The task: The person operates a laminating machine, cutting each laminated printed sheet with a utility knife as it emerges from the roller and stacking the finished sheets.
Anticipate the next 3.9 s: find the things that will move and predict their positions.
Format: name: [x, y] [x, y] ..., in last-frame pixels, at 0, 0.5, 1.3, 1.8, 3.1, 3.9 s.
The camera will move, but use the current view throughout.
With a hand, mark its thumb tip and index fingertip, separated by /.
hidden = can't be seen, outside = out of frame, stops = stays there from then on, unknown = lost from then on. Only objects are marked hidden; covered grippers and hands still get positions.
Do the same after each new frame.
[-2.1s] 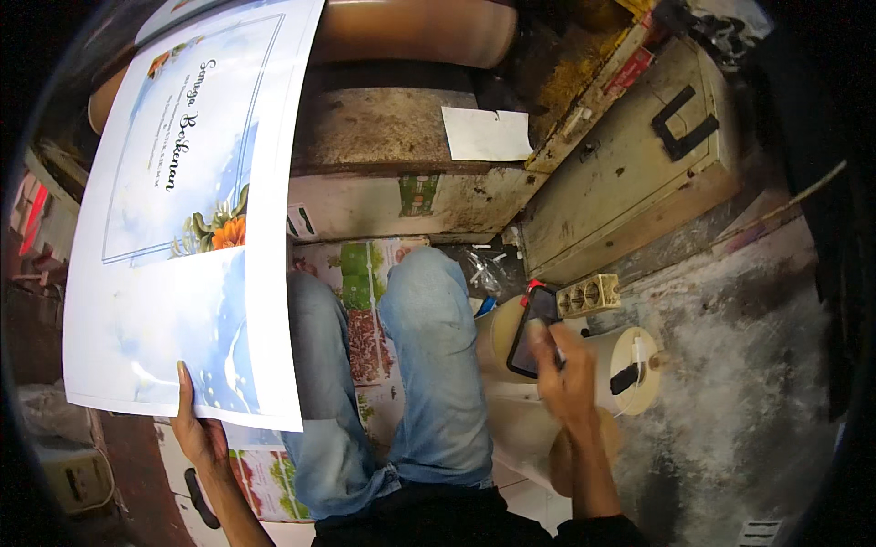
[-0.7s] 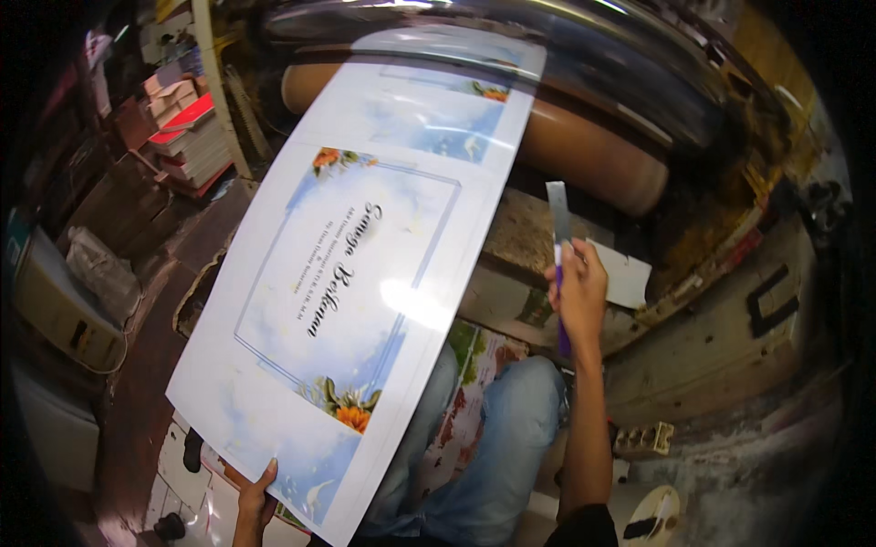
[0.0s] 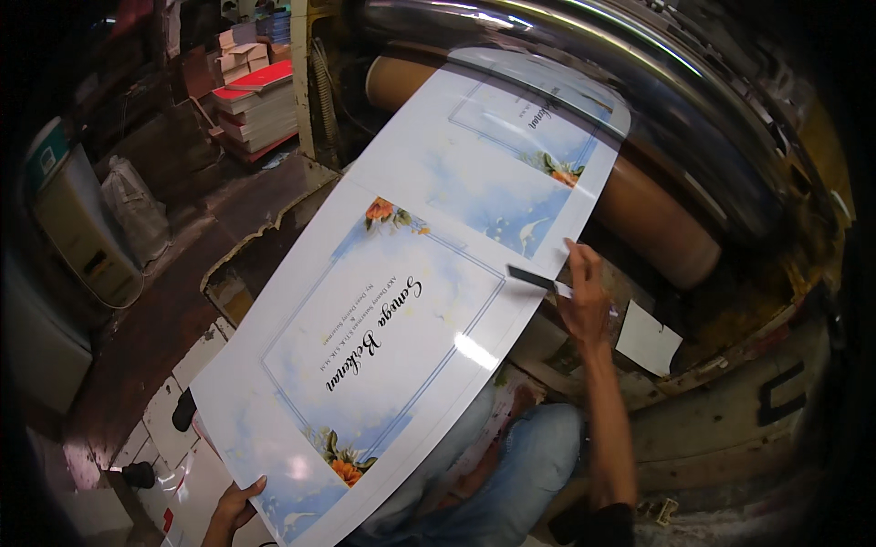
purple-handled utility knife: [558, 287] [562, 241] [436, 452] [393, 483] [545, 358] [544, 372]
laminated blue floral sheet: [359, 356] [348, 370] [316, 403] [283, 434] hidden hidden
laminated blue floral sheet: [506, 148] [506, 151] [426, 328] [406, 345] [374, 372] [369, 406]
laminated blue floral sheet: hidden hidden hidden hidden [480, 218] [487, 256]
left hand: [262, 480]/[262, 465] [252, 470]/[248, 456] [280, 448]/[278, 443] [328, 460]/[340, 440] [320, 506]/[320, 490] [284, 514]/[286, 501]
right hand: [567, 278]/[569, 244] [558, 255]/[552, 244] [438, 460]/[432, 448] [397, 494]/[402, 486] [543, 337]/[541, 334] [516, 364]/[531, 351]

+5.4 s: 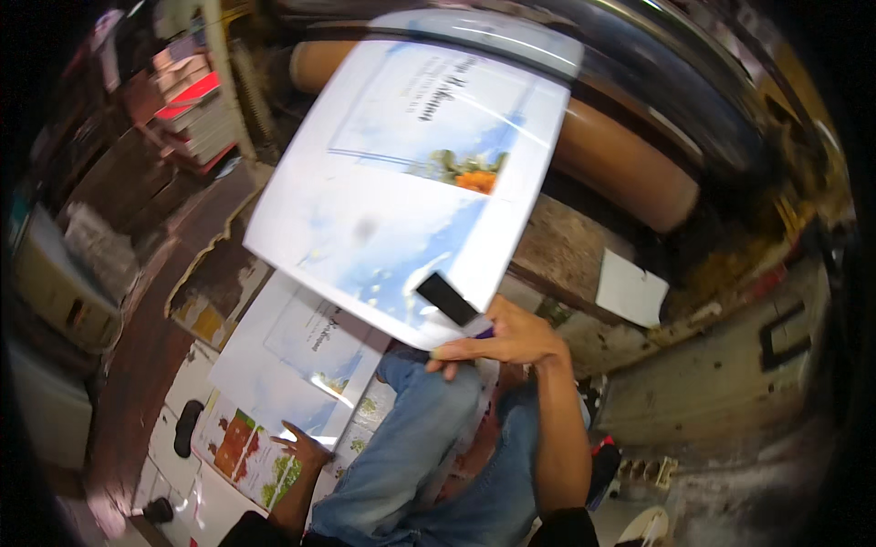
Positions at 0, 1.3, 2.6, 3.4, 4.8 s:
purple-handled utility knife: [475, 323] [570, 248] [571, 125] [494, 186] [578, 163]
laminated blue floral sheet: [411, 171] [394, 199] [379, 222] [307, 308] [263, 229]
laminated blue floral sheet: hidden [519, 64] [515, 30] [420, 81] [428, 83]
left hand: [338, 446]/[284, 422] [330, 367]/[326, 355] [321, 387]/[303, 372] [277, 378]/[273, 376] [344, 180]/[332, 180]
right hand: [444, 355]/[432, 335] [580, 229]/[572, 226] [545, 109]/[546, 115] [462, 177]/[461, 182] [569, 129]/[568, 143]

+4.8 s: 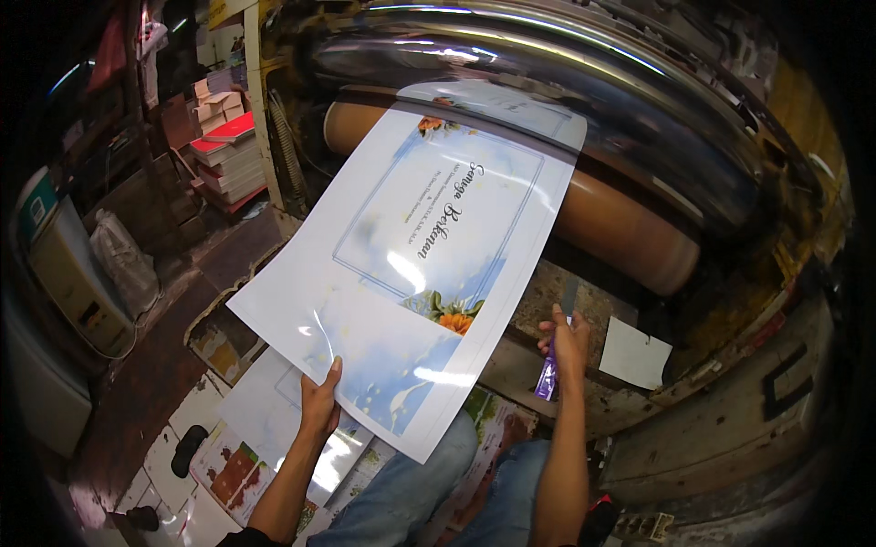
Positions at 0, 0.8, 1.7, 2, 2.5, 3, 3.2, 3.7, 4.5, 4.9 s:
purple-handled utility knife: [560, 338] [567, 299] [506, 388] [426, 479] [428, 440] [407, 469] [400, 474] [379, 499] [366, 514] [543, 386]
laminated blue floral sheet: [418, 260] [424, 281] [332, 425] [303, 482] [305, 458] [294, 459] [299, 449] [296, 442] [260, 476] [260, 476]
laminated blue floral sheet: hidden [511, 120] [511, 120] [411, 297] [402, 304] [403, 335] [395, 349] [378, 367] [353, 396] [360, 400]
left hand: [339, 359]/[331, 347] [329, 395]/[327, 386] [257, 516]/[255, 500] outside/[241, 537] [233, 518]/[230, 507] [249, 505]/[243, 498] [252, 490]/[249, 485] [315, 522]/[279, 494] [339, 485]/[332, 462] [334, 492]/[331, 473]
right hand: [556, 304]/[557, 311] [568, 283]/[566, 284] [507, 379]/[502, 378] [454, 494]/[427, 477] [451, 457]/[433, 441] [424, 476]/[409, 466] [417, 487]/[405, 476] [390, 506]/[385, 492] [374, 521]/[366, 509] [548, 375]/[545, 361]

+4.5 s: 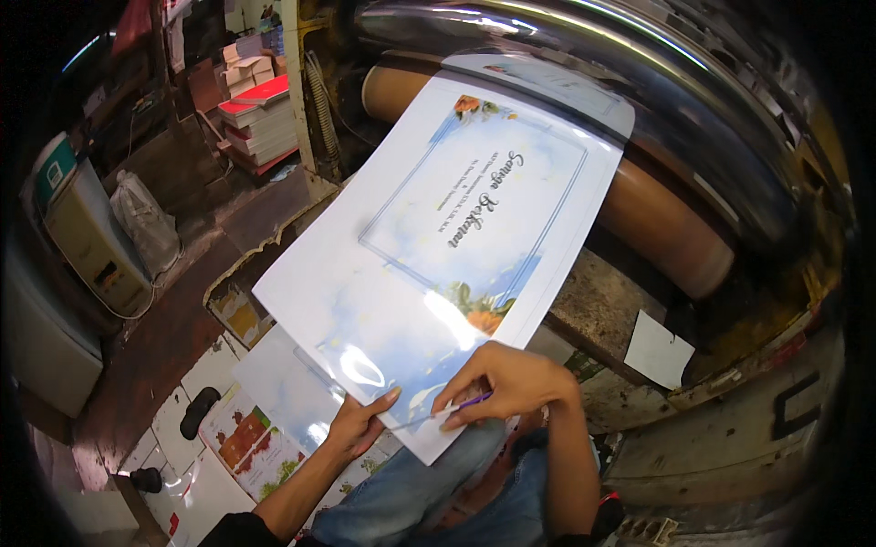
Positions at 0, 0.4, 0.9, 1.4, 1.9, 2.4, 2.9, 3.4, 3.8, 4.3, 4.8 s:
purple-handled utility knife: [445, 412] [627, 275] [619, 212] [633, 210] [578, 269] [526, 286] [484, 320] [454, 368] [413, 433] [220, 517] [335, 395]
laminated blue floral sheet: [445, 246] [450, 254] [447, 259] [443, 267] [358, 349] [300, 371] [319, 360] [239, 400] stops
laminated blue floral sheet: hidden [548, 109] [548, 109] [547, 103] [501, 172] [418, 187] [380, 238] [386, 262] [390, 235] [291, 298] [314, 292]
left hand: [394, 393]/[383, 368] [381, 409]/[377, 389] [365, 433]/[363, 412] [336, 458]/[342, 444] [258, 472]/[261, 459] [255, 460]/[253, 450] [300, 432]/[283, 431] [346, 461]/[308, 418] [328, 324]/[351, 311] [274, 381]/[282, 365] [289, 396]/[288, 379]
right hand: [457, 420]/[445, 406] [634, 258]/[626, 251] [626, 205]/[617, 212] [611, 190]/[605, 207] [554, 270]/[557, 281] [506, 298]/[508, 312] [468, 337]/[473, 350] [448, 389]/[456, 399] [414, 454]/[432, 468] outside/[265, 509] [359, 381]/[303, 411]

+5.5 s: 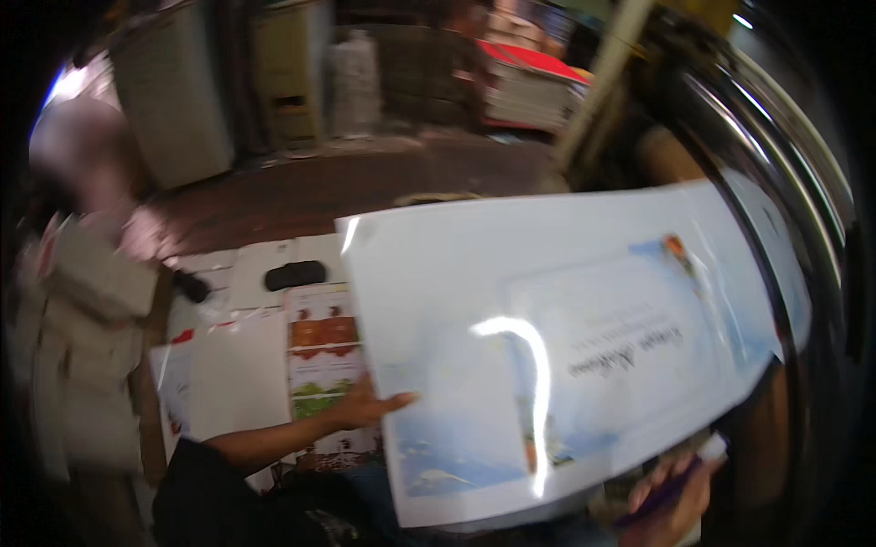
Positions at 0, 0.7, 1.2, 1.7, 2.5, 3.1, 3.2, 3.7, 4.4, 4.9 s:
purple-handled utility knife: [691, 468] [651, 418] [650, 393] [618, 412] [584, 474] [571, 507] [569, 512] [556, 540] [725, 380] [711, 379]
laminated blue floral sheet: [561, 349] [486, 343] [446, 342] [396, 337] [448, 323] [441, 308] stops
laminated blue floral sheet: [732, 273] [732, 273] [686, 258] [668, 268] [648, 287] [653, 297] [653, 290] [611, 317] [558, 338] [514, 337]
laminated blue floral sheet: hidden hidden hidden hidden hidden hidden hidden [743, 218] [743, 218] [726, 239]
left hand: [410, 398]/[406, 380] [317, 373]/[328, 360] [289, 371]/[300, 353] [303, 343]/[300, 342] [481, 264]/[504, 266] unknown
right hand: [713, 459]/[686, 464] [658, 405]/[650, 410] [657, 398]/[662, 368] [621, 424]/[624, 398] [590, 472]/[595, 445] [592, 515]/[593, 479] [584, 522]/[584, 487] [503, 534]/[506, 490] [733, 369]/[722, 375] [717, 378]/[720, 348]

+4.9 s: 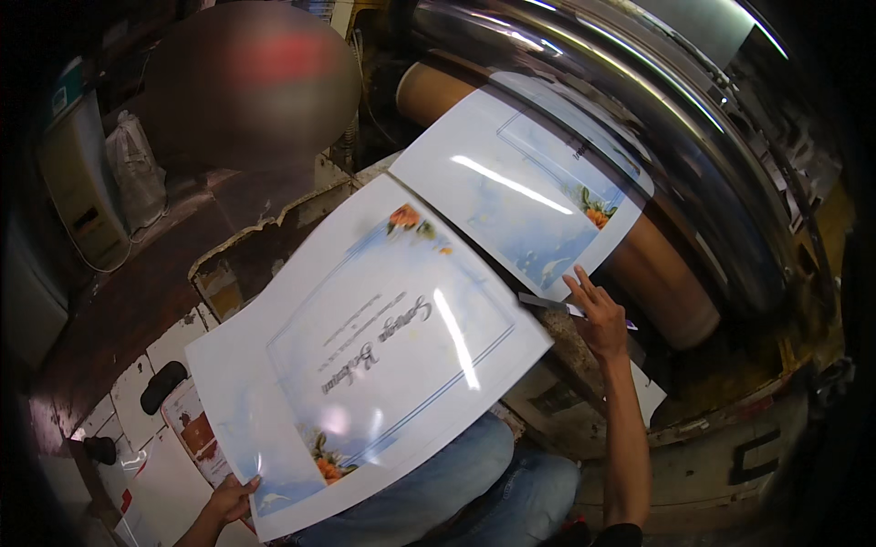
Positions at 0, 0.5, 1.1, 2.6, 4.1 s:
purple-handled utility knife: [575, 310] [597, 280] [576, 315] [436, 385] [546, 327]
laminated blue floral sheet: [363, 356] [325, 359] [311, 348] [186, 338] hidden
laminated blue floral sheet: [520, 185] [544, 183] [445, 214] [262, 221] [334, 307]
left hand: [256, 482]/[258, 470] [273, 449]/[271, 445] [302, 402]/[291, 393] [211, 281]/[217, 264] [247, 399]/[241, 391]
right hand: [582, 304]/[569, 279] [597, 255]/[594, 254] [564, 291]/[563, 289] [408, 391]/[422, 408] [539, 327]/[541, 331]

